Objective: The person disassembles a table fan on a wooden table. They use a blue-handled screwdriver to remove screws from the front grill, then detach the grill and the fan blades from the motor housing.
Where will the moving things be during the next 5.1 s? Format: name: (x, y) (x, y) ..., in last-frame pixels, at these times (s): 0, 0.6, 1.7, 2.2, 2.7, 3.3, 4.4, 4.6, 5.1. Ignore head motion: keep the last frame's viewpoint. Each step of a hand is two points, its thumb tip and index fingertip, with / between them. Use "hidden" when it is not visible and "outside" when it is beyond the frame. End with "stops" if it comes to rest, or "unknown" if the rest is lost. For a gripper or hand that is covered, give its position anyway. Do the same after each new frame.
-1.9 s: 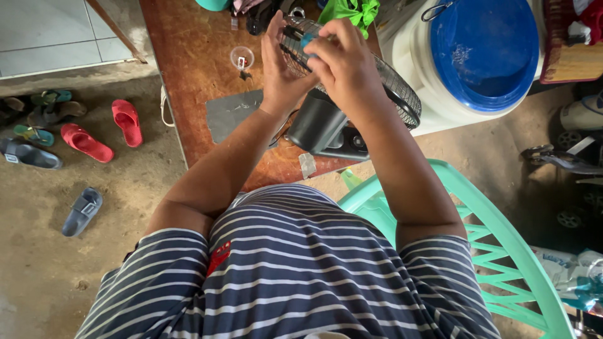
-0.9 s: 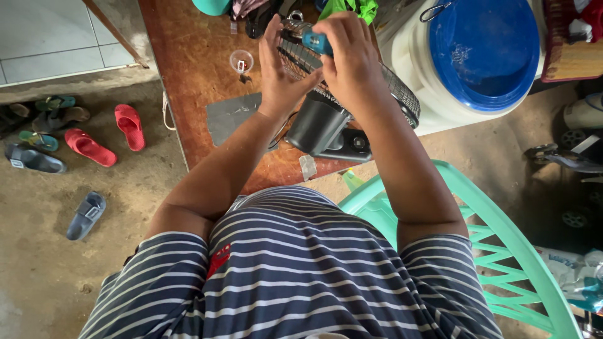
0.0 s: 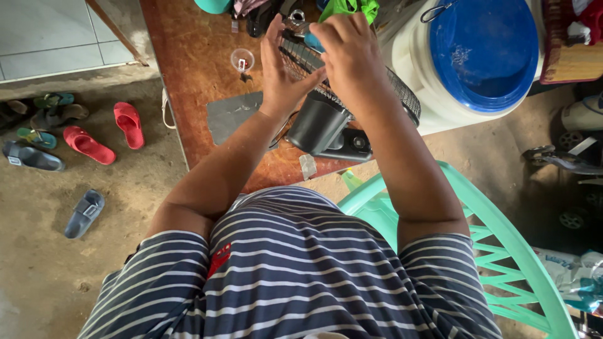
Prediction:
right hand: (324, 56)/(315, 27) (318, 51)/(335, 28) (312, 58)/(314, 51) (316, 67)/(315, 44) (317, 61)/(326, 31) (313, 59)/(317, 38) (318, 66)/(332, 38) (317, 69)/(321, 40) (323, 65)/(322, 39)

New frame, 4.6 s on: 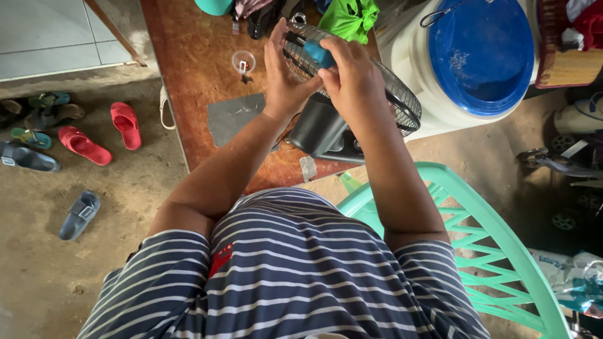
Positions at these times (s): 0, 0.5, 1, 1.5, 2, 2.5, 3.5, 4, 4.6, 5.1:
right hand: (321, 72)/(325, 43) (327, 68)/(325, 42) (325, 66)/(325, 40) (332, 68)/(320, 42) (322, 66)/(330, 29) (316, 71)/(317, 51) (322, 65)/(327, 29) (315, 65)/(321, 48) (323, 76)/(321, 60) (332, 66)/(328, 49)

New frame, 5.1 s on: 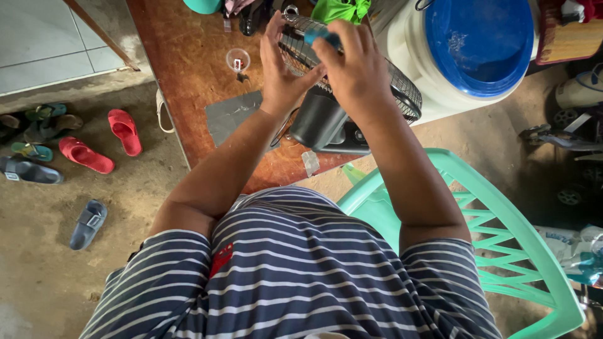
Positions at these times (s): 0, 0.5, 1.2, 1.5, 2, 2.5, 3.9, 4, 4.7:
right hand: (324, 59)/(319, 42) (319, 50)/(336, 38) (321, 54)/(332, 17) (316, 59)/(309, 41) (320, 50)/(330, 26) (322, 54)/(327, 18) (315, 56)/(317, 29) (315, 45)/(316, 28) (328, 59)/(316, 47)

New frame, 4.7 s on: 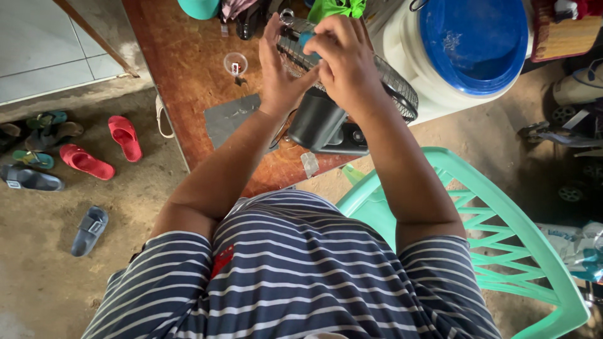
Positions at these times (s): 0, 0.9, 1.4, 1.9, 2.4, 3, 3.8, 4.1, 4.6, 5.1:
blue-handled screwdriver: (304, 39) (315, 42) (315, 37) (320, 43) (330, 42) (317, 51) (282, 67) (277, 69) (279, 77) (286, 69)
black table fan: (339, 96) (339, 98) (340, 94) (343, 95) (349, 96) (348, 102) (329, 96) (327, 88) (338, 93) (340, 96)
left hand: (320, 67)/(273, 20) (319, 68)/(272, 20) (331, 66)/(280, 18) (294, 43)/(297, 26) (306, 38)/(309, 25) (291, 47)/(295, 35) (267, 61)/(266, 53) (263, 62)/(264, 54) (273, 64)/(267, 51) (274, 56)/(282, 68)
right hand: (323, 60)/(310, 49) (320, 59)/(329, 17) (325, 47)/(319, 28) (329, 61)/(328, 29) (337, 48)/(350, 24) (320, 58)/(333, 41) (281, 97)/(290, 65) (278, 93)/(274, 55) (264, 25)/(253, 29) (279, 45)/(274, 51)

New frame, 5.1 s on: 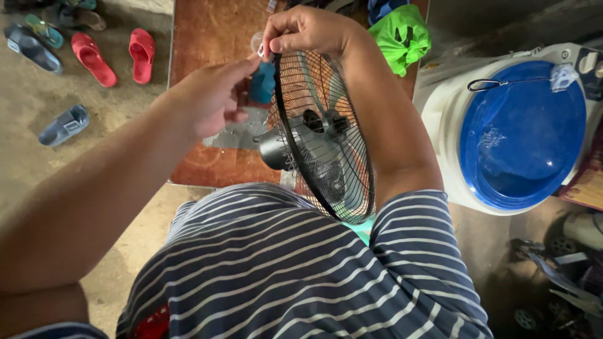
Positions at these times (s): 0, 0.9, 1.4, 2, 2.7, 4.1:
blue-handled screwdriver: (263, 81) (265, 73) (271, 73) (269, 70) (257, 64) (257, 63)
left hand: (252, 61)/(261, 77) (271, 74)/(258, 92) (266, 48)/(268, 79) (288, 77)/(258, 77) (270, 74)/(247, 50) (267, 71)/(249, 56)
right hand: (273, 49)/(267, 52) (274, 47)/(268, 47) (278, 46)/(271, 46) (281, 44)/(273, 50) (284, 41)/(270, 44) (286, 49)/(272, 49)

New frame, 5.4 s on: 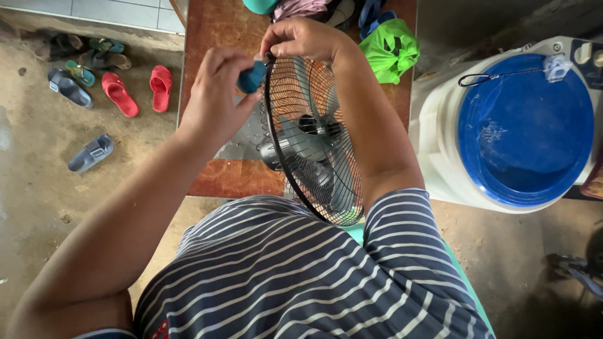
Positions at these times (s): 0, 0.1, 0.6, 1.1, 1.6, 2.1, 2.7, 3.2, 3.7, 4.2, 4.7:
blue-handled screwdriver: (252, 76) (256, 76) (254, 82) (255, 74) (253, 72) (248, 72) (254, 75) (262, 71) (220, 17) (289, 36) (289, 36)
black table fan: (309, 140) (310, 140) (308, 141) (308, 140) (306, 141) (307, 141) (306, 140) (311, 140) (320, 136) (313, 139) (300, 138)
left hand: (261, 94)/(251, 63) (263, 98)/(255, 64) (255, 98)/(263, 68) (260, 93)/(250, 59) (262, 74)/(258, 58) (255, 87)/(238, 52) (256, 90)/(262, 69) (252, 101)/(260, 77) (200, 19)/(220, 24) (267, 24)/(281, 30) (277, 43)/(290, 42)
right hand: (274, 54)/(263, 53) (274, 54)/(264, 53) (274, 54)/(263, 53) (274, 53)/(263, 52) (273, 54)/(261, 53) (273, 54)/(262, 53) (272, 52)/(262, 51) (275, 52)/(264, 51) (269, 47)/(265, 30) (277, 95)/(281, 43) unknown

